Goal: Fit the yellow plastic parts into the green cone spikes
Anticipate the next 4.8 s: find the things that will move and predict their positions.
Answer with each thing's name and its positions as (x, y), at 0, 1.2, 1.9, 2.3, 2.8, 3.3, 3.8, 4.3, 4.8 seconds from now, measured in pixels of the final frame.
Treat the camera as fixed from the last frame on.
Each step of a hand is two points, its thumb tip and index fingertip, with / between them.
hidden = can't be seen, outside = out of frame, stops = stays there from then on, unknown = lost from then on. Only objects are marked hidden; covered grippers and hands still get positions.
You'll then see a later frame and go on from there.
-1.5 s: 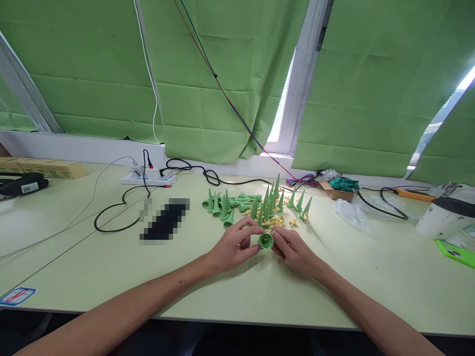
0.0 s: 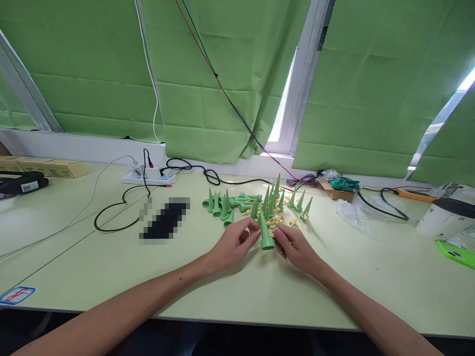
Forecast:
green plastic cone spike: (266, 237) (264, 238) (266, 247) (271, 240) (270, 243) (268, 245) (267, 240) (268, 238) (269, 243)
left hand: (261, 232)/(256, 237) (269, 246)/(263, 250) (262, 249)/(273, 245) (263, 240)/(262, 232) (269, 238)/(265, 244) (268, 238)/(262, 241) (267, 243)/(265, 238) (265, 248)/(269, 237) (261, 248)/(272, 239)

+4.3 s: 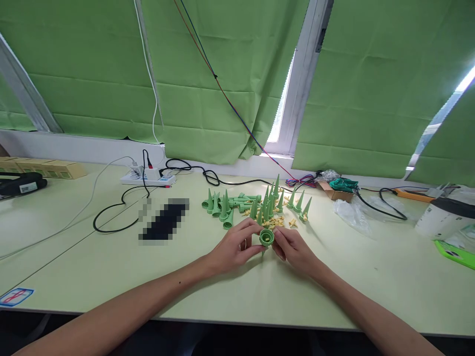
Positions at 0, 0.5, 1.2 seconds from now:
green plastic cone spike: (266, 238) (267, 244) (267, 253)
left hand: (264, 248)/(268, 237) (260, 248)/(270, 239) (258, 247)/(270, 247)

